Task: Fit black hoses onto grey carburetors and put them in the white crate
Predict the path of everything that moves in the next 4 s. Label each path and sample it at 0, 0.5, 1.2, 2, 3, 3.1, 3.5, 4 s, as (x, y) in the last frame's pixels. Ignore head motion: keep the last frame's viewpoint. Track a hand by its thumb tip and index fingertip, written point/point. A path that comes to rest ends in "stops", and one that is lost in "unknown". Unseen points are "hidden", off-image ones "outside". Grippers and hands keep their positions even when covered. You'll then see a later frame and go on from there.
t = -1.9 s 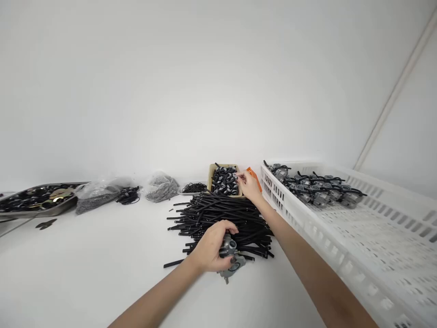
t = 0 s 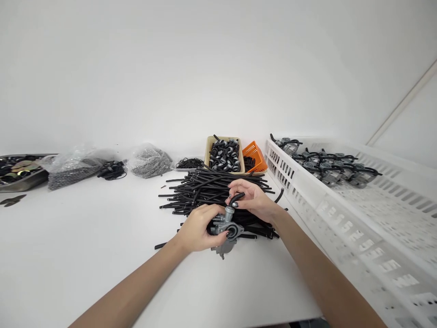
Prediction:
left hand: (224, 230)/(226, 219) (226, 231)/(226, 219) (226, 230)/(226, 219) (226, 230)/(226, 219) (227, 232)/(218, 211) (227, 233)/(218, 210) (227, 232)/(221, 207) (227, 233)/(222, 204)
right hand: (235, 206)/(230, 188) (233, 206)/(232, 191) (233, 205)/(229, 193) (231, 212)/(226, 200) (230, 214)/(224, 210) (230, 213)/(224, 209) (229, 215)/(228, 210) (232, 214)/(225, 208)

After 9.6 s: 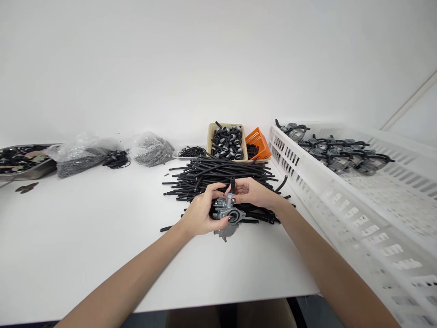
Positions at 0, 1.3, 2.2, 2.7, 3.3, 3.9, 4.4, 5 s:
right hand: (228, 203)/(232, 198) (231, 195)/(224, 193) (230, 199)/(227, 195) (233, 200)/(223, 193) (232, 197)/(223, 193) (232, 198)/(227, 194) (232, 198)/(226, 194) (228, 203)/(230, 197)

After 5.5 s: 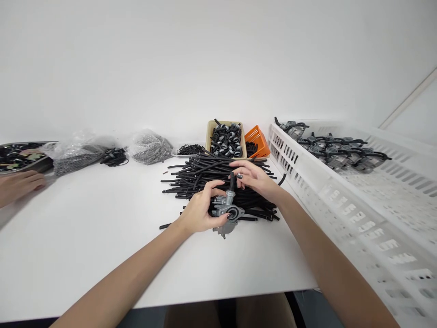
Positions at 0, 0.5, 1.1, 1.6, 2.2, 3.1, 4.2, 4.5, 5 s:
right hand: (236, 178)/(230, 168) (236, 183)/(237, 179) (227, 182)/(224, 181) (228, 173)/(230, 177) (230, 182)/(228, 185) (239, 174)/(246, 189) (226, 182)/(232, 178) (229, 196)/(223, 192) (229, 199)/(225, 197)

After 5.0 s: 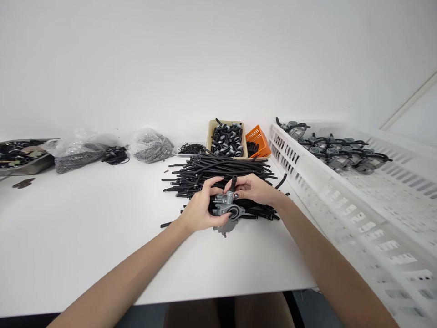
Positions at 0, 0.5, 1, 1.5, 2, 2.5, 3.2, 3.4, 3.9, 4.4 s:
grey carburetor: (227, 211) (227, 211) (227, 210) (228, 209) (227, 208) (229, 207) (229, 208) (230, 207) (229, 207) (216, 193)
metal cap with short curved black hose: (234, 183) (230, 183) (229, 182) (226, 180) (234, 175) (241, 174) (239, 174) (238, 174) (237, 174) (214, 157)
left hand: (227, 215)/(222, 180) (227, 214)/(220, 178) (228, 215)/(219, 178) (227, 212)/(218, 176) (231, 210)/(233, 193) (236, 208)/(231, 193) (236, 206)/(231, 197) (237, 206)/(231, 196) (233, 205)/(230, 195) (195, 175)/(225, 178)
right hand: (231, 198)/(227, 196) (226, 197)/(227, 195) (228, 197)/(223, 196) (225, 193)/(222, 194) (235, 176)/(223, 176) (235, 176)/(238, 173) (235, 180)/(241, 178) (234, 182)/(239, 177) (235, 179)/(235, 175) (247, 158)/(245, 159)

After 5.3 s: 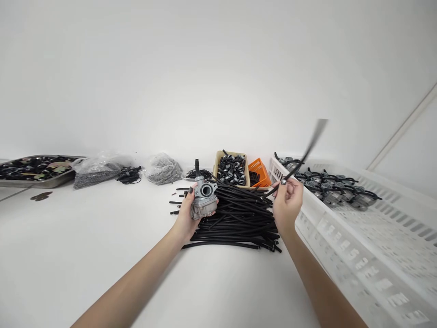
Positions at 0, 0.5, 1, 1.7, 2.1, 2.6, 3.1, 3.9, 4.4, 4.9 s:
grey carburetor: (204, 198) (209, 201) (204, 199) (203, 199) (203, 199) (200, 200) (208, 204) (215, 214) (220, 224) (218, 209)
metal cap with short curved black hose: (197, 169) (205, 176) (199, 175) (195, 174) (195, 173) (192, 174) (200, 176) (216, 181) (224, 190) (217, 182)
long black hose: (299, 165) (257, 193) (252, 211) (247, 208) (246, 207) (245, 215) (250, 194) (222, 230) (219, 247) (208, 226)
left hand: (198, 187)/(204, 182) (208, 199)/(200, 187) (206, 199)/(195, 188) (201, 198)/(192, 189) (202, 198)/(193, 189) (199, 198)/(190, 192) (205, 199)/(198, 194) (201, 192)/(216, 196) (212, 198)/(220, 208) (212, 198)/(214, 190)
right hand: (282, 182)/(284, 180) (245, 195)/(244, 191) (229, 210)/(229, 212) (230, 206)/(235, 213) (230, 205)/(235, 213) (222, 213)/(230, 220) (224, 210)/(235, 205) (219, 227)/(222, 196) (225, 246)/(226, 187) (226, 216)/(231, 189)

